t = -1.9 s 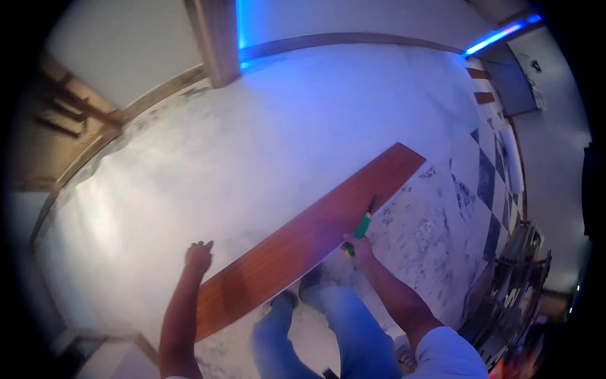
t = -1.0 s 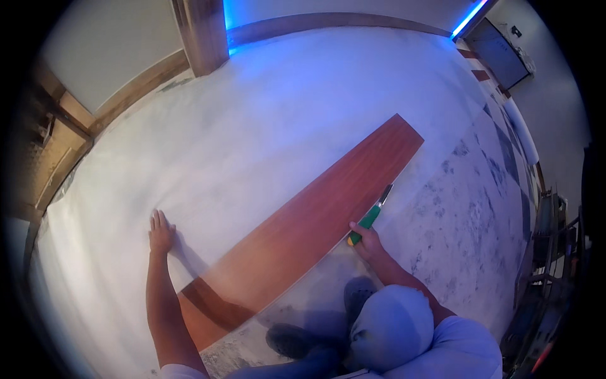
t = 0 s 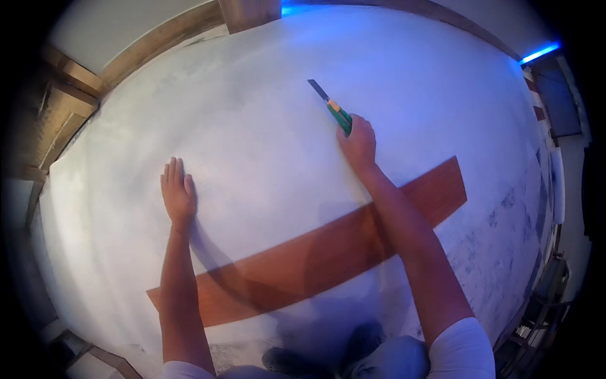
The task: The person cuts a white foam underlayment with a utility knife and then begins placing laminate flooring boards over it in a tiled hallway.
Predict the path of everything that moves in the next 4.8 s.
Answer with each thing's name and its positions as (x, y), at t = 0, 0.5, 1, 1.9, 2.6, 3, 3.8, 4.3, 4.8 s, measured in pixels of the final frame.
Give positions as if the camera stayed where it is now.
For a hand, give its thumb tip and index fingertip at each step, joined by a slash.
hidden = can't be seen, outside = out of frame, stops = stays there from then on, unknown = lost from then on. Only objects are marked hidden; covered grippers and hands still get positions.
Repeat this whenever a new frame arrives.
green utility knife: (336, 112) (326, 122) (336, 139) (335, 145) (280, 46) (283, 50) (295, 83) stops
white foam underlayment sheet: (260, 161) (260, 161) (247, 161) (273, 152) (264, 153) (265, 154) (267, 160) (259, 162) (263, 159)
left hand: (189, 177)/(181, 160) (184, 183)/(174, 168) (228, 65)/(225, 58) (242, 66)/(246, 53) (242, 65)/(247, 50) (252, 61)/(260, 44) (255, 64)/(261, 47) (237, 70)/(245, 52) (215, 67)/(215, 48)
right hand: (342, 130)/(352, 123) (332, 138)/(342, 127) (338, 150)/(346, 138) (335, 152)/(346, 142) (283, 59)/(289, 59) (286, 63)/(291, 62) (293, 38)/(295, 31) (291, 33)/(294, 27) (297, 67)/(307, 61)

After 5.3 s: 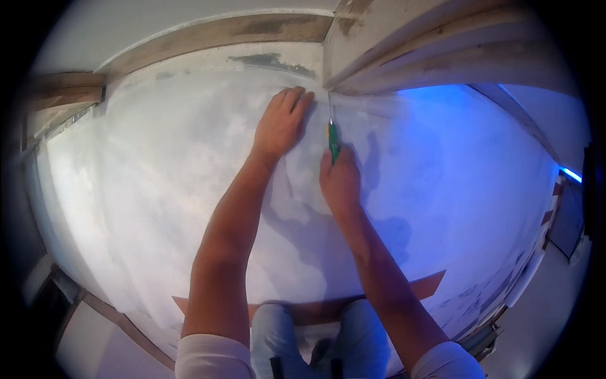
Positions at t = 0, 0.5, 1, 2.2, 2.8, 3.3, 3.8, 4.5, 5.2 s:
green utility knife: (333, 135) (322, 107) (321, 171) (322, 183) stops
white foam underlayment sheet: (298, 208) (291, 208) (287, 213) (300, 219) (288, 181) (287, 169) (285, 174) (273, 190) (288, 183)
left hand: (297, 116)/(312, 93) (299, 115)/(311, 94) (296, 111)/(311, 88) (301, 100)/(305, 74) (232, 191)/(216, 173) (229, 177)/(214, 157) unknown
right hand: (326, 153)/(337, 153) (315, 120)/(326, 128) (314, 184)/(326, 187) (368, 200)/(379, 184) (367, 183)/(381, 165) (366, 162)/(385, 141) (372, 170)/(388, 151) (378, 166)/(389, 148) (367, 167)/(384, 149)

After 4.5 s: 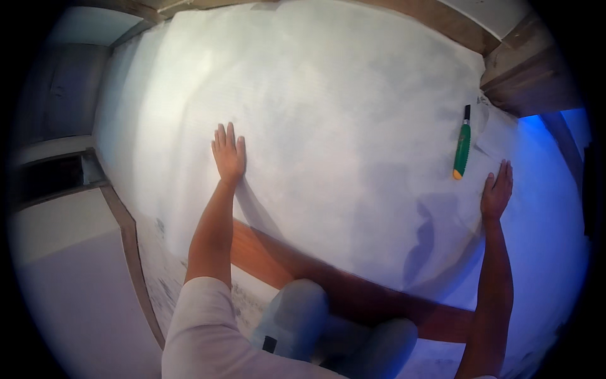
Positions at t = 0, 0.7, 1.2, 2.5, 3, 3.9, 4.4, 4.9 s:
white foam underlayment sheet: (365, 185) (381, 185) (381, 185) (387, 173) (397, 155) (402, 161) (328, 166) (278, 161)
left hand: (241, 138)/(230, 124) (260, 221)/(248, 201) (238, 228)/(224, 226) (267, 297)/(264, 287) (270, 305)/(271, 298) (229, 216)/(215, 204) (172, 157)/(161, 157) (155, 142)/(149, 144)
right hand: (493, 175)/(505, 161) (485, 173)/(501, 161) (458, 280)/(467, 276) (422, 333)/(419, 332) (406, 339)/(403, 341) (428, 358)/(430, 355) (212, 116)/(204, 108) (202, 116)/(196, 109)

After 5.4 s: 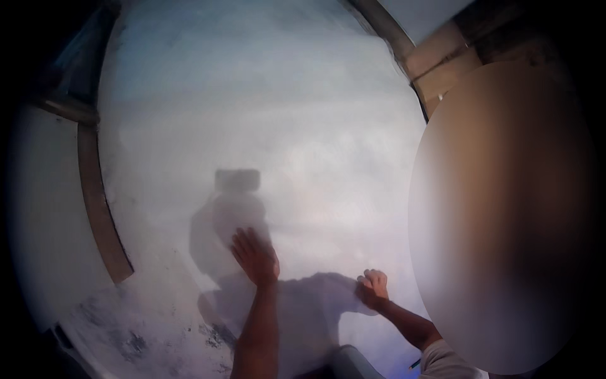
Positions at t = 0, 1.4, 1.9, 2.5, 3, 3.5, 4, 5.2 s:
white foam underlayment sheet: (303, 223) (320, 221) (330, 233) (337, 234) (360, 246) (366, 259) (341, 292) outside
left hand: (266, 243)/(248, 230) (264, 246)/(246, 235) (265, 244)/(246, 233) (266, 244)/(248, 232) (259, 243)/(243, 230) (258, 242)/(240, 229) (326, 337)/(318, 323) outside
right hand: (361, 288)/(360, 276) (228, 148)/(223, 126) (343, 96)/(347, 80) (374, 268)/(388, 256) (369, 268)/(384, 255) (369, 267)/(382, 254) (369, 263)/(385, 253) outside

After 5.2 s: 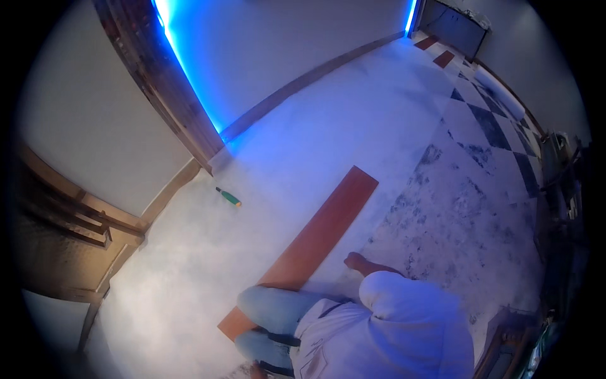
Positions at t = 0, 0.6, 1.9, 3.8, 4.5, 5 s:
left hand: (253, 362)/(258, 363) (273, 371)/(256, 370) (387, 368)/(381, 361) unknown
right hand: (344, 261)/(347, 261) (332, 282)/(335, 260) (458, 314)/(455, 312) (527, 245)/(525, 243) (552, 165)/(551, 166) (546, 160)/(545, 162)

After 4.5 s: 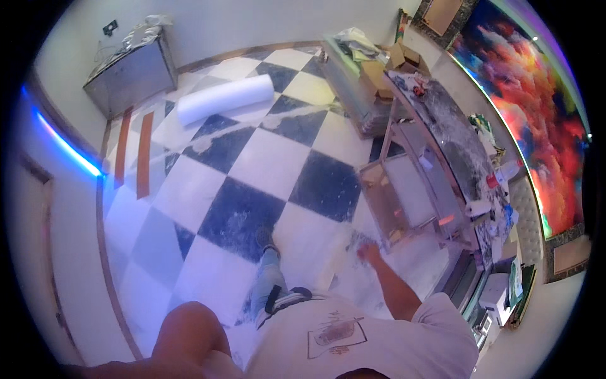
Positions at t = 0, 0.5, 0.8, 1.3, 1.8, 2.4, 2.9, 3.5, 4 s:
left hand: outside (211, 3)/outside outside (246, 66)/(245, 68) (260, 100)/(263, 101) (285, 87)/(282, 90) (261, 64)/(261, 67) (280, 54)/(281, 56) (280, 53)/(279, 56)
right hand: (362, 250)/(361, 253) (347, 251)/(347, 254) (352, 194)/(354, 197) (337, 76)/(336, 78) (341, 88)/(341, 90) (296, 31)/(296, 33) (313, 49)/(311, 51) (262, 25)/(263, 27) (279, 33)/(278, 35)

